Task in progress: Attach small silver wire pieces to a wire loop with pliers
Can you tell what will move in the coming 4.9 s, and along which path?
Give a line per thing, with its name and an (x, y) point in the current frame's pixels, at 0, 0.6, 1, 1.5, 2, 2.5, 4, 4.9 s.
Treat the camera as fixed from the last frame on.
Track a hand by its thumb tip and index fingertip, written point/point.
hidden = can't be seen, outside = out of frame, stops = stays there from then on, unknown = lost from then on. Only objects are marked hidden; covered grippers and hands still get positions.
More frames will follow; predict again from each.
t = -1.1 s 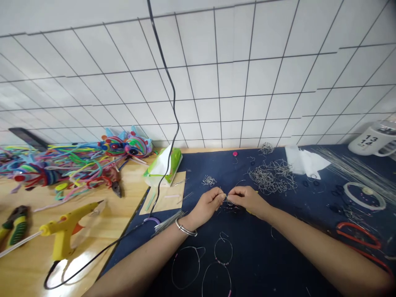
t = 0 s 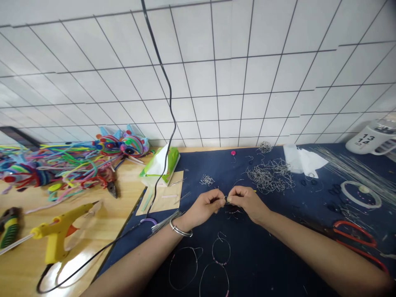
silver wire loop with pointed ears: (231, 207) (225, 203) (228, 203) (231, 204) (232, 203) (233, 202) (234, 203) (222, 186)
left hand: (225, 201)/(224, 205) (220, 190)/(219, 195) (222, 194)/(225, 191) (222, 196)/(223, 199) (222, 199)/(223, 200) (224, 199)/(223, 202) (228, 203)/(227, 200) (216, 190)/(216, 191)
right hand: (229, 199)/(231, 202) (230, 195)/(226, 196) (231, 193)/(229, 197) (229, 195)/(227, 198) (232, 192)/(229, 195) (233, 191)/(229, 194) (232, 192)/(229, 196) (230, 188)/(229, 195)

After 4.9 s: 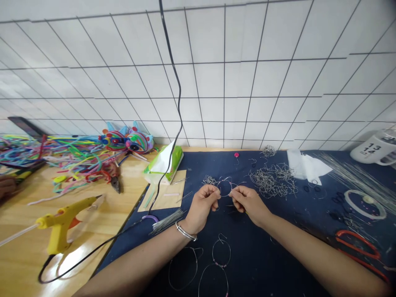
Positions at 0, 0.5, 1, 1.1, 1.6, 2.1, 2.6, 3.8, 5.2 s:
left hand: (220, 192)/(219, 193) (218, 191)/(218, 192) (219, 191)/(219, 193) (220, 192)/(219, 194) (225, 196)/(224, 195) (225, 197)/(225, 200) (227, 198)/(226, 201) (222, 194)/(222, 199) (220, 191)/(219, 193)
right hand: (234, 191)/(232, 197) (232, 193)/(232, 197) (230, 196)/(231, 202) (229, 199)/(229, 202) (232, 195)/(233, 202) (237, 191)/(232, 197) (236, 191)/(233, 197) (236, 192)/(233, 197) (231, 197)/(230, 199)

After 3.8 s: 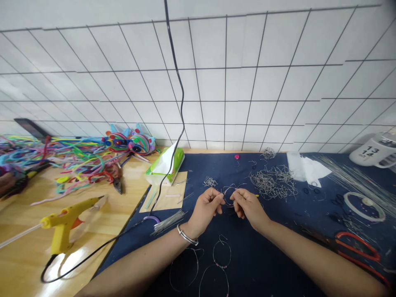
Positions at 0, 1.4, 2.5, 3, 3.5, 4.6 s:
left hand: (223, 195)/(223, 200) (221, 192)/(220, 194) (222, 193)/(221, 195) (221, 192)/(221, 194) (221, 192)/(221, 193) (224, 194)/(226, 191)
right hand: (236, 193)/(233, 198) (231, 199)/(230, 200) (229, 202)/(227, 202) (232, 199)/(231, 200) (232, 199)/(232, 202) (238, 190)/(235, 195)

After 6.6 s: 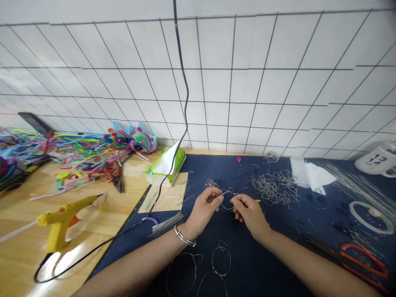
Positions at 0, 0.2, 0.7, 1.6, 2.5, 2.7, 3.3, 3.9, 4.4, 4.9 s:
silver wire loop with pointed ears: (228, 200) (227, 202) (231, 210) (231, 208) (228, 210) (228, 209) (229, 211) (226, 203) (227, 207) (221, 207)
left hand: (223, 197)/(223, 195) (223, 197)/(224, 198) (227, 203)/(229, 203) (225, 201)/(226, 201) (225, 199)/(226, 200) (225, 199)/(226, 200) (225, 202)/(227, 203) (220, 196)/(220, 198) (223, 197)/(223, 201) (219, 196)/(219, 200)
right hand: (235, 200)/(233, 204) (232, 203)/(231, 211) (235, 203)/(233, 208) (237, 201)/(235, 205) (234, 205)/(235, 211) (235, 204)/(234, 208) (234, 204)/(232, 208) (237, 199)/(232, 203) (237, 201)/(233, 209) (232, 206)/(229, 215)

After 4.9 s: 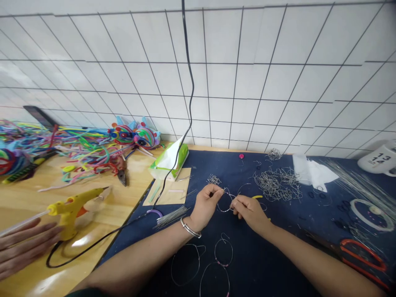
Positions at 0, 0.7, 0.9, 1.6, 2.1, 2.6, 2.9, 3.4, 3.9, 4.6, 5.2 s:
silver wire loop with pointed ears: (225, 201) (223, 197) (225, 196) (223, 201) (224, 199) (225, 200) (224, 195) (230, 200) (230, 204) stops
left hand: (222, 190)/(222, 195) (219, 188)/(219, 191) (221, 186)/(222, 191) (223, 189)/(222, 197) (222, 188)/(223, 194) (223, 189)/(224, 194) (220, 186)/(221, 190) (226, 192)/(227, 192) (228, 193)/(229, 194) (230, 200)/(234, 202) (229, 195)/(230, 198)
right hand: (235, 201)/(232, 209) (236, 200)/(232, 208) (237, 199)/(234, 206) (233, 205)/(231, 213) (233, 206)/(233, 198) (235, 207)/(233, 201) (234, 204)/(233, 197) (238, 197)/(234, 204) (237, 198)/(235, 203) (239, 198)/(234, 203) (236, 199)/(234, 194)

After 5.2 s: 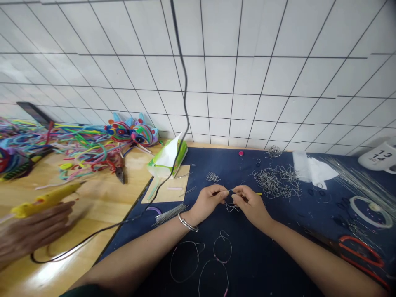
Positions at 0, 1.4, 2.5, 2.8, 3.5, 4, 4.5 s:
left hand: (228, 192)/(229, 195) (226, 195)/(229, 199) (225, 188)/(224, 191) (227, 192)/(228, 193) (229, 198)/(228, 199) (230, 201)/(229, 203) (228, 194)/(229, 192)
right hand: (235, 196)/(234, 192) (236, 199)/(230, 198) (241, 190)/(238, 193) (240, 190)/(236, 192) (239, 193)/(237, 196) (237, 195)/(235, 198) (241, 191)/(235, 189)

